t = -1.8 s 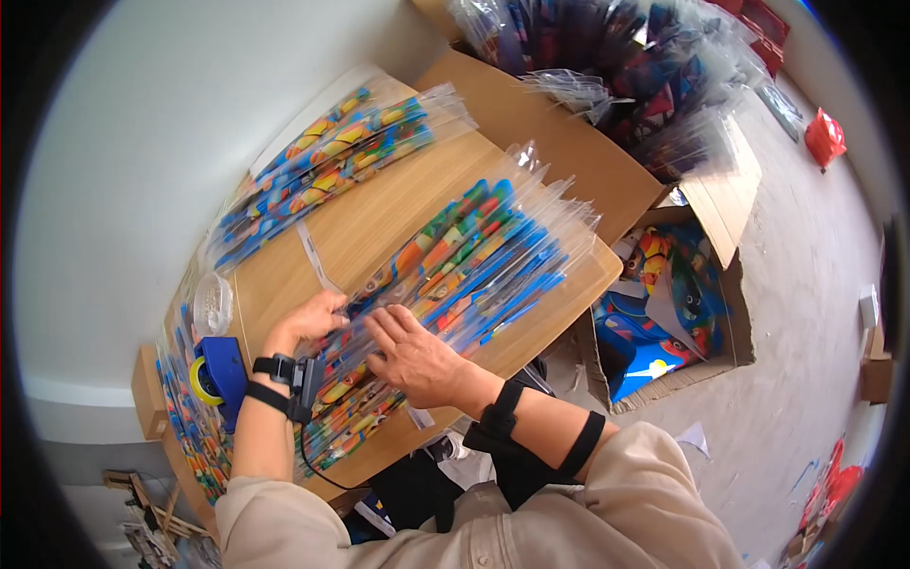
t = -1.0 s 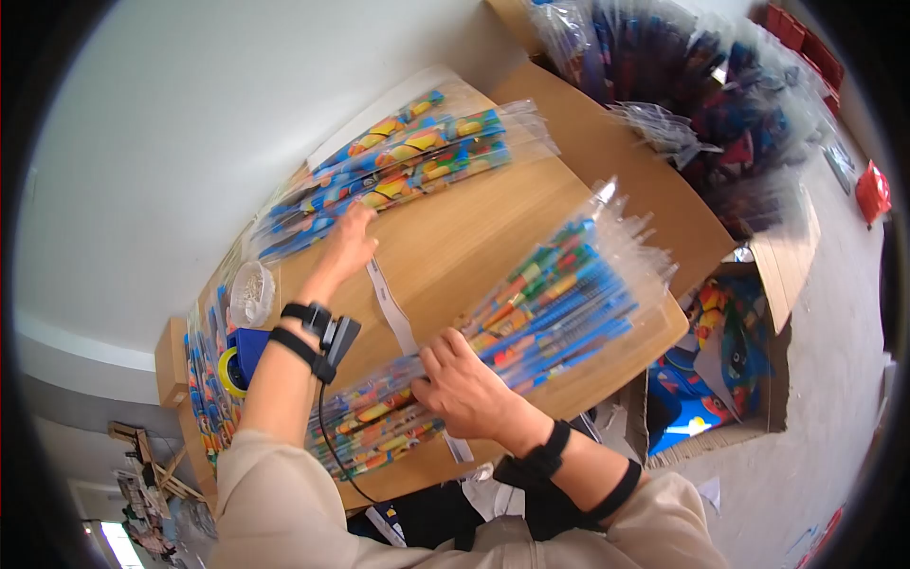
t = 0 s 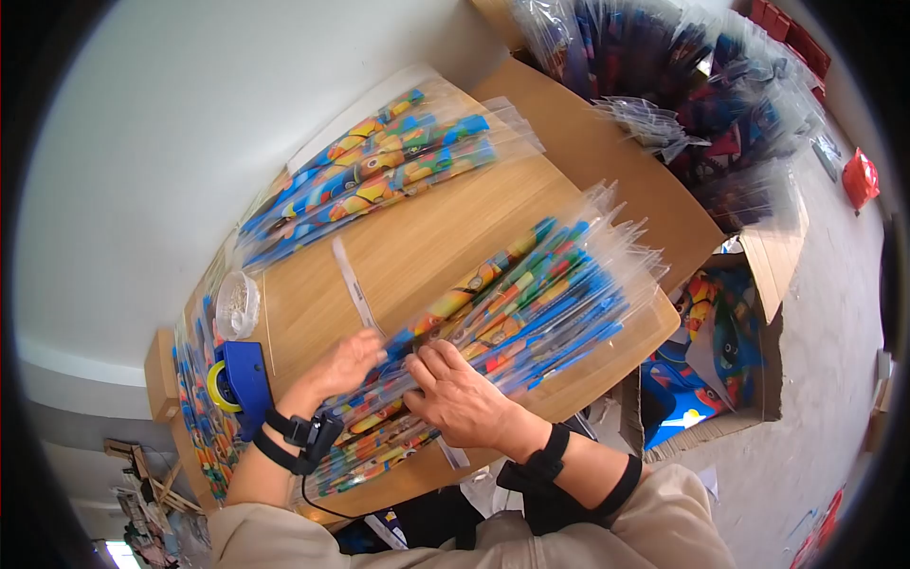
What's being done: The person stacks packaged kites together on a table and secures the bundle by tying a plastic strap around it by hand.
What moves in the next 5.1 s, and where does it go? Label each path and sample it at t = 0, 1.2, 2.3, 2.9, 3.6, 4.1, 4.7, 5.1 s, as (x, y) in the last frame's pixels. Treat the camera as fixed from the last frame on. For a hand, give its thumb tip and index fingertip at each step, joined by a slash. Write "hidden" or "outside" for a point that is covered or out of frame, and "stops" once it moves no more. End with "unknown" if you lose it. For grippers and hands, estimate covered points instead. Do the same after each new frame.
large bundle of packaged kites: (455, 356) (450, 353) (439, 359) (431, 364) (427, 363) (440, 355) stops
pair of packaged kites: (370, 192) (376, 189) (390, 155) (429, 321) hidden hidden hidden hidden
packaged kite in clear sleeve: (348, 174) (348, 174) (348, 174) (348, 174) (348, 174) (335, 169) (362, 191) (374, 198)
left hand: (380, 354)/(372, 356) (338, 202)/(337, 187) (330, 185)/(336, 175) (378, 365)/(403, 352) (364, 273)/(381, 249) (328, 206)/(328, 190) (364, 219)/(360, 196) (352, 228)/(363, 204)

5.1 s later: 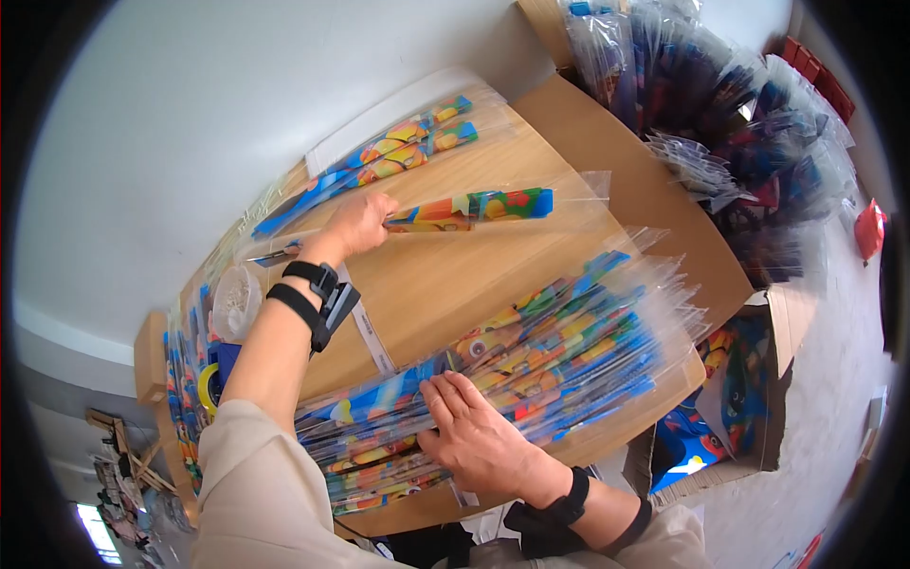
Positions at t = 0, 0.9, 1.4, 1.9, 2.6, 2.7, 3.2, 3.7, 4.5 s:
large bundle of packaged kites: (472, 395) (463, 408) (456, 404) (459, 385) (464, 390) (466, 388) (465, 385) (470, 385) (427, 408)
packaged kite in clear sleeve: (415, 218) (445, 321) (433, 312) (443, 331) (442, 331) (445, 328) (437, 325) hidden hidden
left hand: (373, 238)/(388, 213) (416, 311)/(417, 301) (389, 340)/(399, 311) (422, 363)/(420, 320) (415, 360)/(412, 326) (411, 349)/(408, 325) (385, 353)/(378, 346) (402, 367)/(399, 372) (415, 363)/(424, 352)
right hand: (453, 453)/(442, 432) (452, 457)/(441, 437) (450, 458)/(438, 439) (454, 461)/(440, 442) (457, 462)/(443, 439) (456, 461)/(442, 439) (456, 461)/(444, 439) (451, 460)/(450, 446) (445, 463)/(416, 424)

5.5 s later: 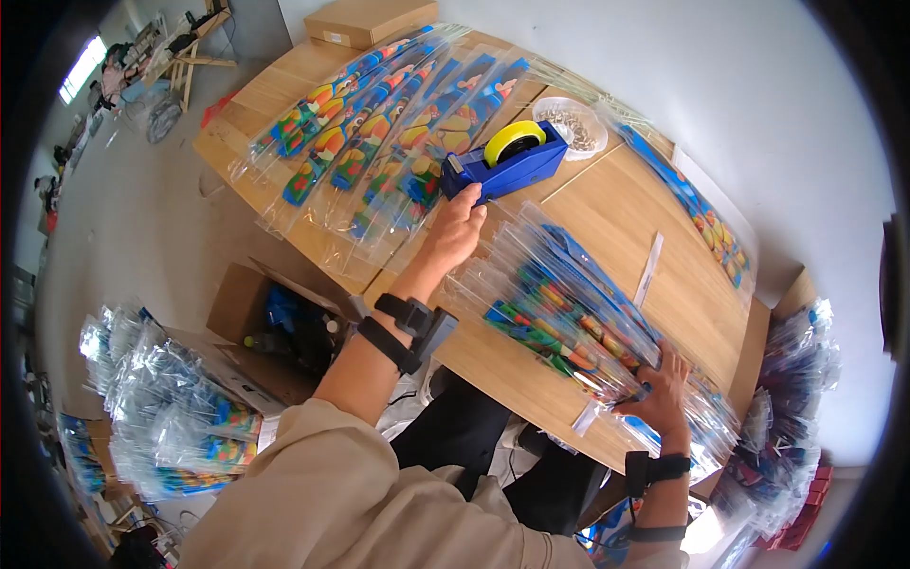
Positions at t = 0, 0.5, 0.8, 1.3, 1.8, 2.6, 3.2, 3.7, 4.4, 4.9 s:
large bundle of packaged kites: (604, 330) (604, 331) (607, 331) (617, 345) (627, 351) (641, 362) (639, 366) (631, 355) (635, 357) (639, 356)
left hand: (482, 206)/(476, 182) (489, 196)/(495, 191) (495, 192)/(506, 199) (582, 249)/(571, 211) (673, 340)/(644, 327) (654, 335)/(637, 335) (615, 385)/(653, 338) (613, 370)/(655, 331) (621, 361)/(641, 340) (654, 369)/(662, 344)
right hand: (617, 411)/(639, 383) (616, 413)/(639, 385) (616, 414)/(637, 385) (617, 413)/(636, 385) (617, 411)/(636, 380) (624, 391)/(682, 335) (623, 393)/(668, 340) (639, 394)/(670, 343) (635, 398)/(666, 339) (634, 383)/(656, 353)

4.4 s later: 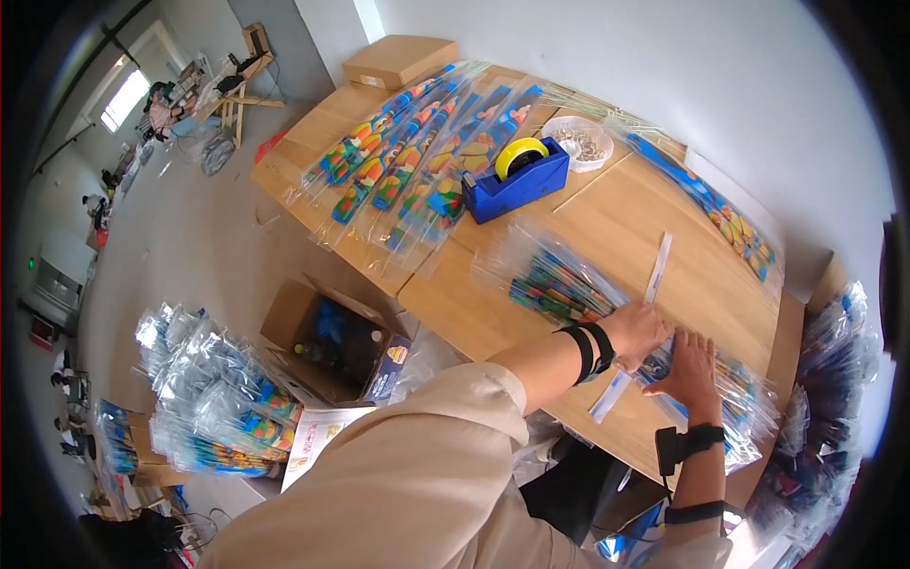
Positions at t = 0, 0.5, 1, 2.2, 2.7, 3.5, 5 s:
white plastic strap: (657, 270) (657, 270) (686, 297) (676, 357) (664, 361) (670, 366) (676, 401)
left hand: (633, 351)/(652, 329) (664, 354)/(675, 332) (673, 309)/(672, 308) (647, 357)/(659, 349) (611, 397)/(621, 392) (652, 376)/(643, 389) (684, 387)/(670, 402)
right hand: (651, 388)/(677, 326) (650, 374)/(669, 342) (652, 374)/(672, 338) (648, 381)/(661, 327) (647, 383)/(661, 325) (644, 383)/(661, 330) (659, 350)/(660, 320)

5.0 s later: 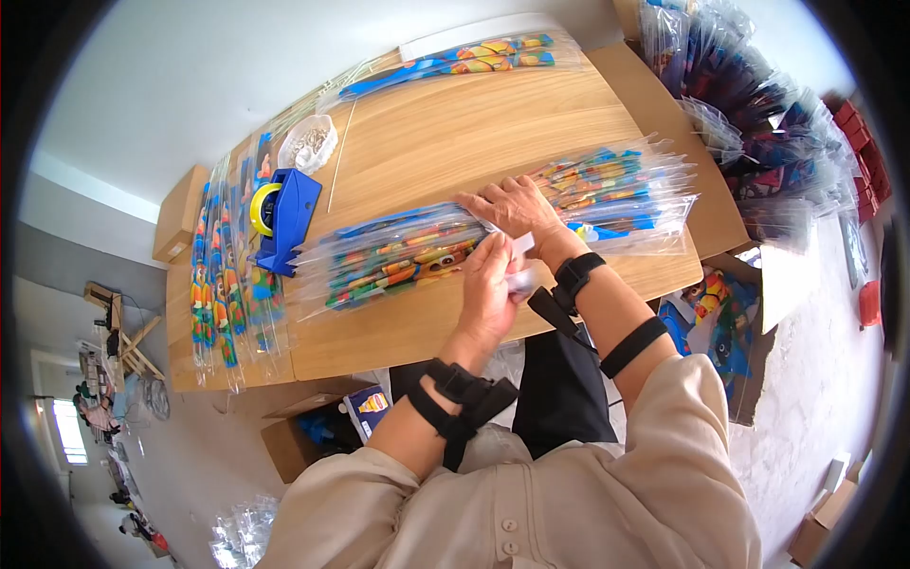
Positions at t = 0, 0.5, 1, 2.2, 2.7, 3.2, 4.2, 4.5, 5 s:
white plastic strap: (512, 249) (481, 244) (502, 263) (485, 231) (496, 236) (491, 240) (487, 247) stops
left hand: (504, 231)/(505, 256) (432, 215)/(439, 197) (497, 304)/(494, 298) (480, 207)/(482, 218) (493, 227)/(492, 227) (482, 237)/(491, 229) (475, 228)/(477, 229) (477, 236)/(484, 233) (478, 240)/(470, 239)
right hand: (487, 217)/(460, 196) (488, 250)/(461, 204) (495, 232)/(462, 204) (488, 244)/(484, 213) (484, 244)/(471, 203) (489, 256)/(469, 203) (486, 250)/(478, 205) (489, 237)/(473, 205) (486, 246)/(479, 204)

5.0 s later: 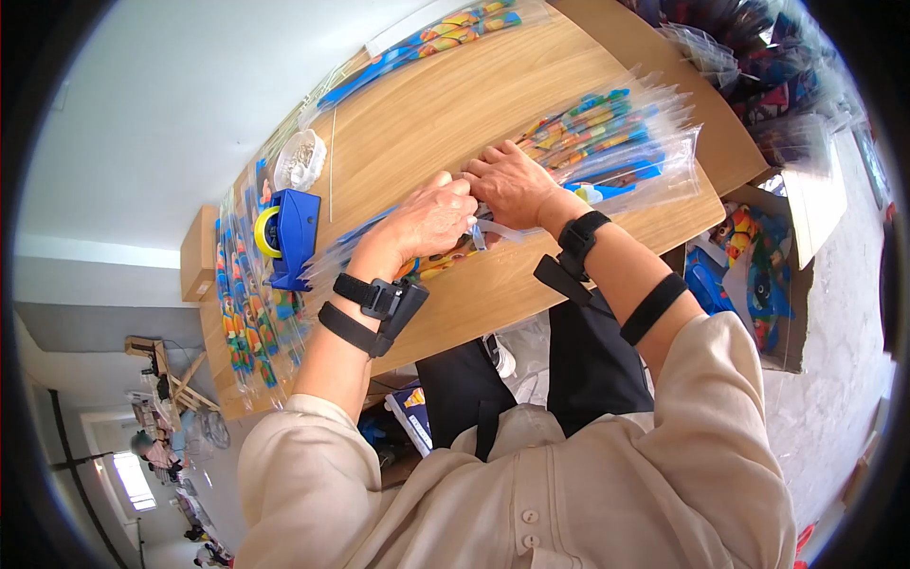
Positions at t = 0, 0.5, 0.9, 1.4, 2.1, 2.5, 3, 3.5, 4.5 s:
large bundle of packaged kites: (481, 199) (482, 200) (481, 200) (476, 202) (472, 202) (474, 201) (477, 202) (474, 205) (532, 230)
white plastic strap: (481, 229) (477, 224) (481, 220) (481, 224) (493, 234) (488, 241) (480, 235) (471, 219) (537, 247)
left hand: (470, 220)/(461, 220) (458, 231)/(466, 213) (479, 232)/(481, 210) (493, 230)/(489, 223) (487, 228)/(480, 225) (484, 229)/(488, 220) (467, 229)/(460, 226) (429, 205)/(421, 206) (538, 230)/(512, 250)
right hand: (484, 224)/(466, 182) (498, 243)/(457, 181) (495, 244)/(458, 181) (491, 218)/(458, 179) (501, 241)/(517, 243) (505, 248)/(509, 254) (509, 251)/(511, 255) (537, 252)/(538, 251) (573, 197)/(577, 224)

